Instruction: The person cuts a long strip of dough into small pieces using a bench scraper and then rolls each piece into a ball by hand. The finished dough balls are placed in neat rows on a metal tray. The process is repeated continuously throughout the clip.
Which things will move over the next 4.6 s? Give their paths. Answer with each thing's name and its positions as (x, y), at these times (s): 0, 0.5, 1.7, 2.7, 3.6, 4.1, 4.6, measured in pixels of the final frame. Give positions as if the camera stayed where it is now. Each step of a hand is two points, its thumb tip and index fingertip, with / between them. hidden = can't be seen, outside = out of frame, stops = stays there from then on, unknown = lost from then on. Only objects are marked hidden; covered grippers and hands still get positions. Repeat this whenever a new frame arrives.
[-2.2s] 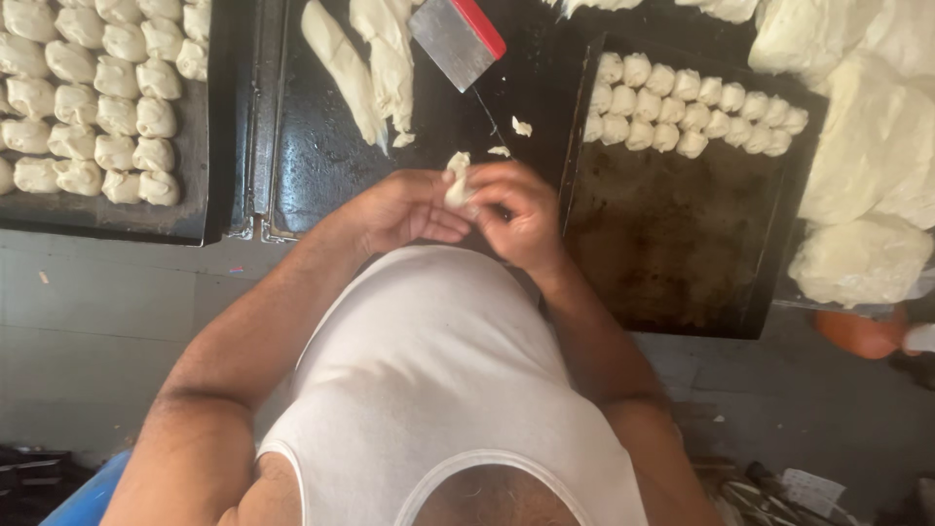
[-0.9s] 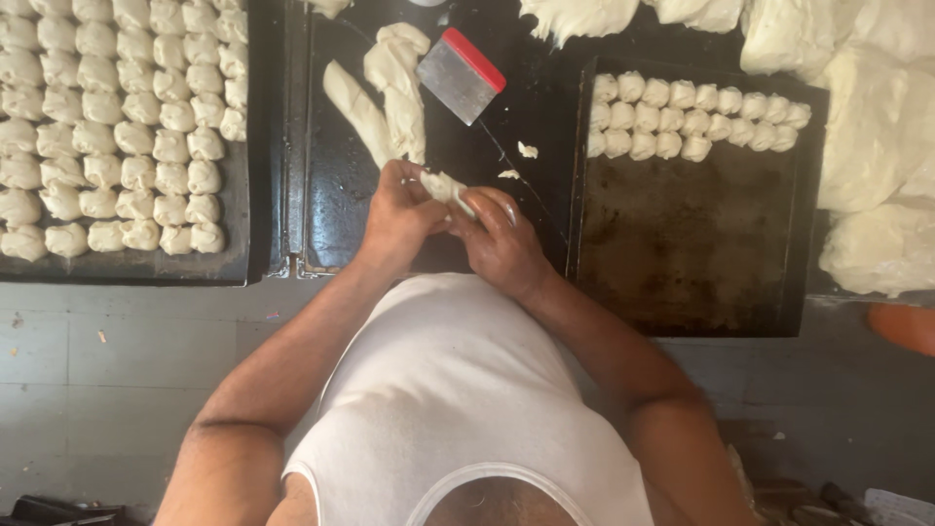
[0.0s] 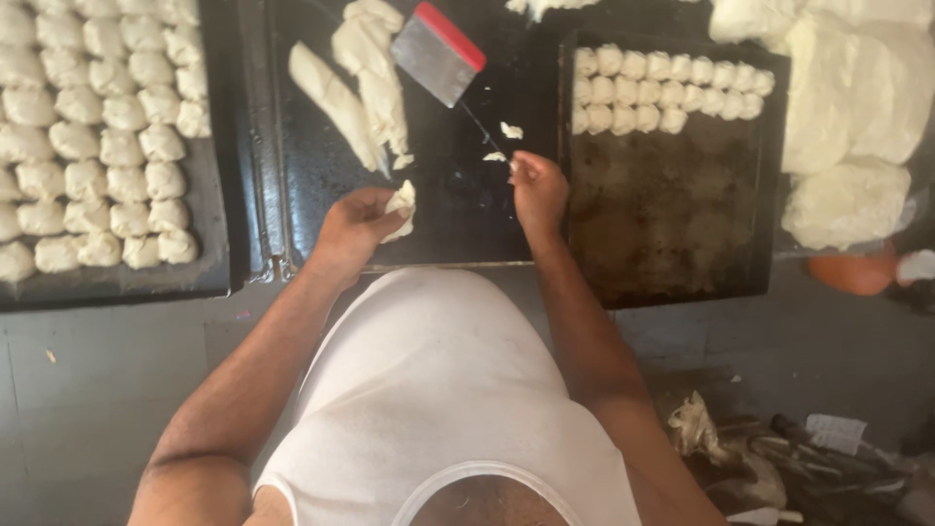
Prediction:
long ragged dough strip: (374, 73) (374, 73) (374, 73) (374, 73) (383, 111) (382, 105) (482, 134)
small dough piece: (400, 209) (427, 202) (670, 153) (709, 144) stops
left hand: (406, 213)/(405, 204) (431, 219)/(423, 189) (405, 200)/(409, 188) (364, 224)/(365, 215) (278, 362)/(280, 353) (277, 304)/(279, 294) (446, 186)/(435, 146)
right hand: (510, 162)/(514, 153) (445, 188)/(448, 187) (674, 164)/(702, 146) (452, 188)/(456, 181) (419, 36)/(422, 36) (407, 82)/(404, 53) (497, 136)/(488, 116)

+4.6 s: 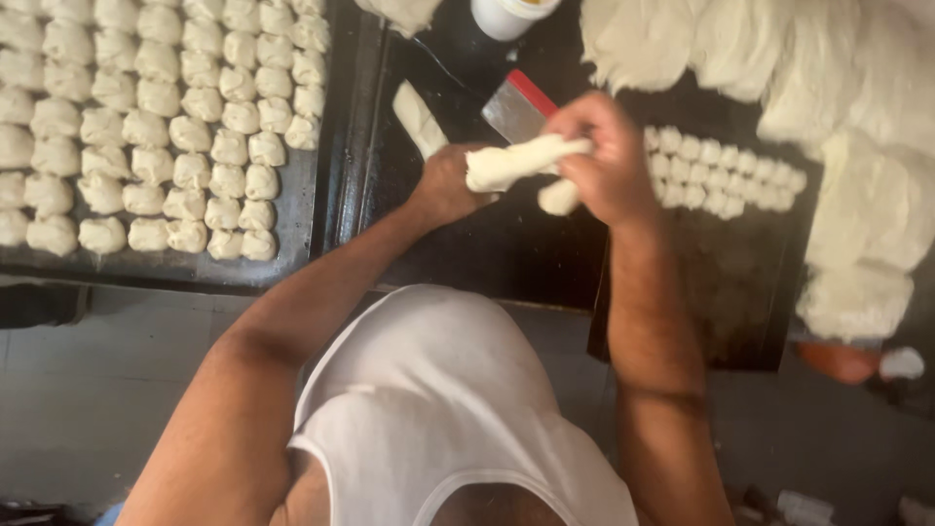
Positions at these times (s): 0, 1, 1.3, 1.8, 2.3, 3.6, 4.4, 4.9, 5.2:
metal bench scraper with red handle: (519, 110) (519, 110) (519, 110) (519, 110) (511, 103) (538, 221) (575, 189) (513, 58) (513, 58)
long ragged dough strip: (529, 156) (507, 227) (515, 222) (501, 231) (467, 237) stops
small dough piece: hidden hidden hidden hidden hidden (410, 224) (387, 220) (376, 225) (375, 202)
left hand: (492, 197)/(488, 158) (464, 233)/(455, 238) (436, 222)/(431, 224) (375, 225)/(374, 215) (297, 303)/(297, 295) (380, 244)/(379, 232) (383, 232)/(365, 211) (382, 231)/(369, 222) (380, 221)/(365, 197)
right hand: (566, 156)/(564, 135) (538, 257)/(531, 239) (500, 259)/(491, 234) (425, 260)/(414, 234) (505, 123)/(538, 73) (534, 230)/(547, 211) (579, 178)/(596, 161) (472, 177)/(473, 155) (498, 181)/(494, 177)

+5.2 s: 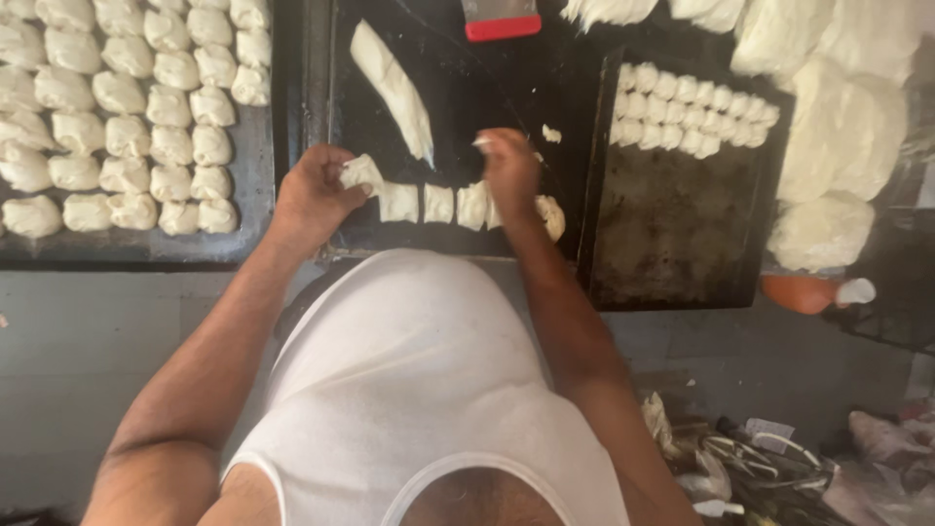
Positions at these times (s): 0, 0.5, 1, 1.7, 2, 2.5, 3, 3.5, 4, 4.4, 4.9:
smooth tapered dough strip: (393, 88) (393, 88) (393, 88) (393, 88) (368, 84) (378, 30) (444, 90) (430, 73) stops
small dough piece: (361, 175) (379, 190) (482, 189) (419, 197) (350, 229) (335, 206) (411, 187) (458, 195) (485, 186) (579, 183) (766, 184)
left hand: (367, 196)/(349, 170) (391, 201)/(382, 178) (489, 206)/(483, 164) (446, 206)/(434, 175) (363, 245)/(352, 222) (346, 221)/(338, 200) (425, 206)/(414, 177) (484, 210)/(476, 179) (493, 190)/(502, 168) (493, 186)/(502, 175) (436, 223)/(435, 214)
right hand: (490, 147)/(486, 142) (498, 167)/(497, 153) (501, 183)/(502, 161) (448, 193)/(435, 187) (392, 160)/(394, 147) (440, 46)/(434, 42) (504, 176)/(497, 176) (491, 192)/(494, 168) (518, 206)/(527, 196) (619, 197)/(642, 180) (806, 196)/(806, 197)

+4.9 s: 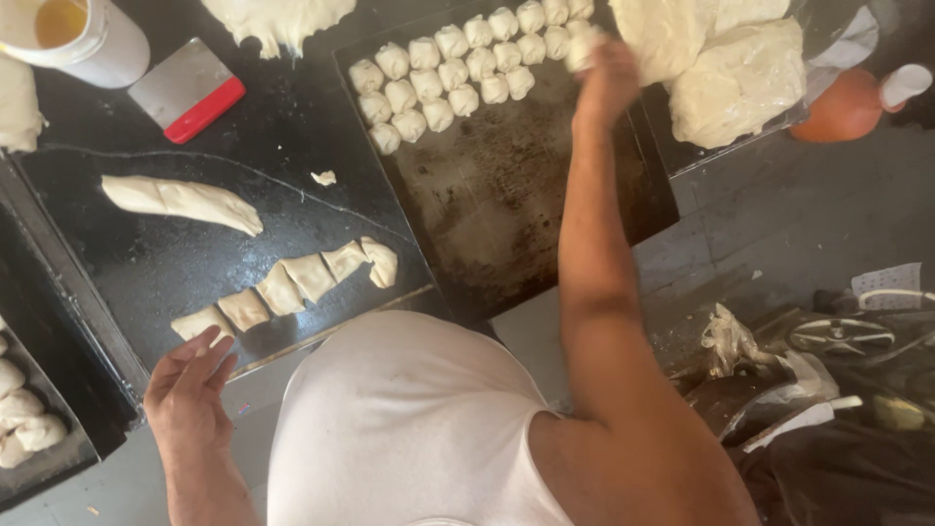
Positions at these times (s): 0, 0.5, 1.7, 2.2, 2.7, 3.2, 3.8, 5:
small dough piece: (583, 47) (539, 57) stops
small dough piece: (202, 326) (225, 313) (188, 298) (226, 305) (205, 293) (220, 277) (381, 169) (556, 55)
left hand: (204, 352)/(201, 343) (215, 328)/(183, 316) (155, 326)/(153, 298) (199, 312)/(184, 300) (185, 326)/(122, 279) (201, 291)/(205, 262) (213, 286)/(215, 272) (220, 311)/(209, 305)
right hand: (607, 42)/(610, 42) (315, 188)/(309, 184) (157, 307)/(139, 287) (189, 328)/(188, 321) (195, 259)/(200, 247) (213, 323)/(189, 294) (388, 176)/(390, 151) (303, 201)/(288, 195)

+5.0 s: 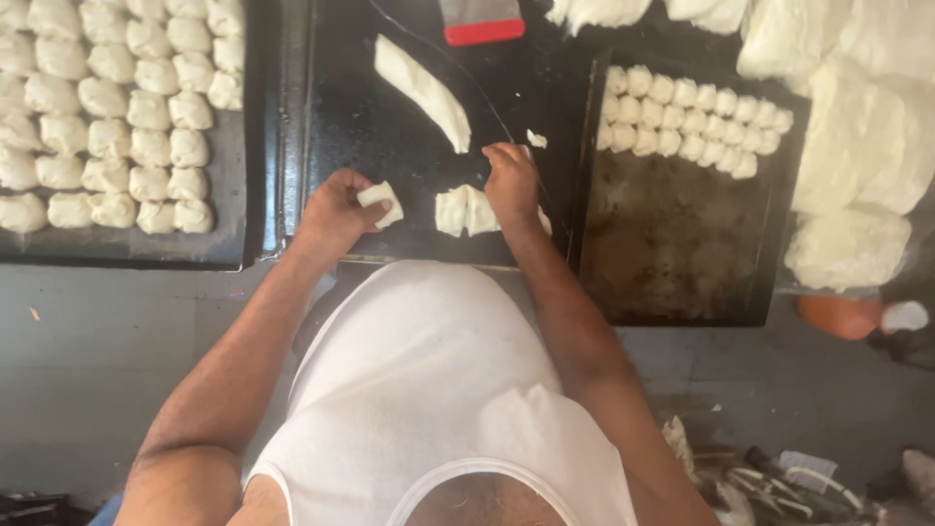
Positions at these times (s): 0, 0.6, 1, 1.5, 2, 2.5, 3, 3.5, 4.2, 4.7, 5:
smooth tapered dough strip: (425, 91) (405, 100) (410, 85) stops
small dough piece: (380, 205) (379, 211) (412, 192) (418, 185) (436, 179) (418, 177) (451, 185) (494, 199) (771, 165) stops
left hand: (387, 206)/(375, 194) (381, 217)/(368, 200) (411, 209)/(406, 186) (408, 182)/(408, 154) (442, 198)/(431, 152) (422, 196)/(418, 160) (455, 185)/(457, 166) (463, 199)/(477, 186) (378, 214)/(382, 208) (409, 187)/(407, 177) (423, 220)/(418, 186)
right hand: (490, 156)/(485, 144) (454, 160)/(443, 156) (425, 203)/(422, 176) (419, 201)/(416, 184) (437, 180)/(440, 169) (492, 161)/(477, 162) (454, 207)/(460, 185) (507, 211)/(524, 178) (806, 194)/(792, 200) (453, 219)/(458, 192) (431, 217)/(439, 204)

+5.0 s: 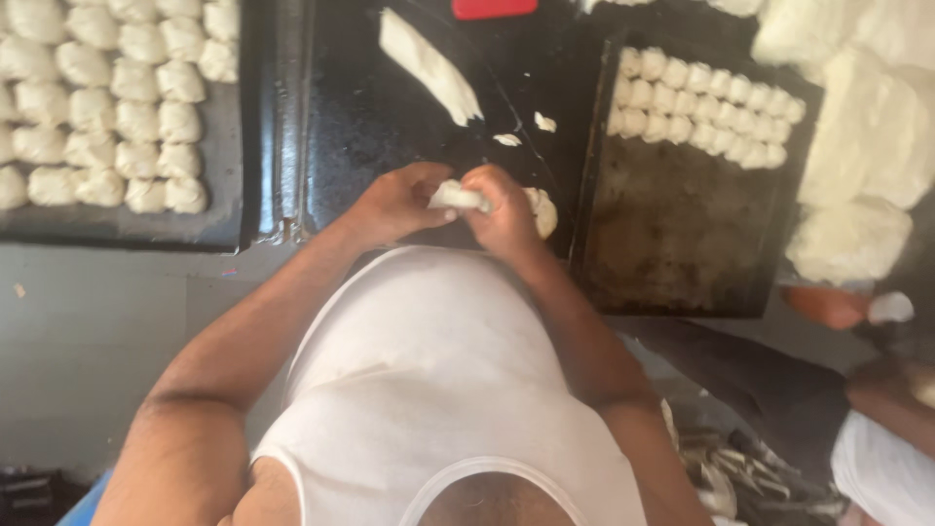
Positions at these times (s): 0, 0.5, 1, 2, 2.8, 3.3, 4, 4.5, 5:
small dough piece: (457, 197) (436, 168) (455, 166) (478, 164) (455, 173) (464, 171) (650, 163) (605, 159) (605, 159)
left hand: (446, 208)/(441, 172) (454, 183)/(439, 168) (463, 173)/(464, 144) (495, 190)/(493, 139) (449, 189)/(455, 131) (466, 169)/(477, 152) (406, 168)/(415, 153) (412, 196)/(415, 180) (426, 182)/(427, 177)
right hand: (453, 205)/(463, 192) (458, 169)/(460, 139) (481, 162)/(495, 148) (483, 168)/(491, 155) (476, 149)/(478, 160) (482, 200)/(481, 176) (667, 173)/(694, 160) (675, 177)/(679, 171) (476, 214)/(476, 202)

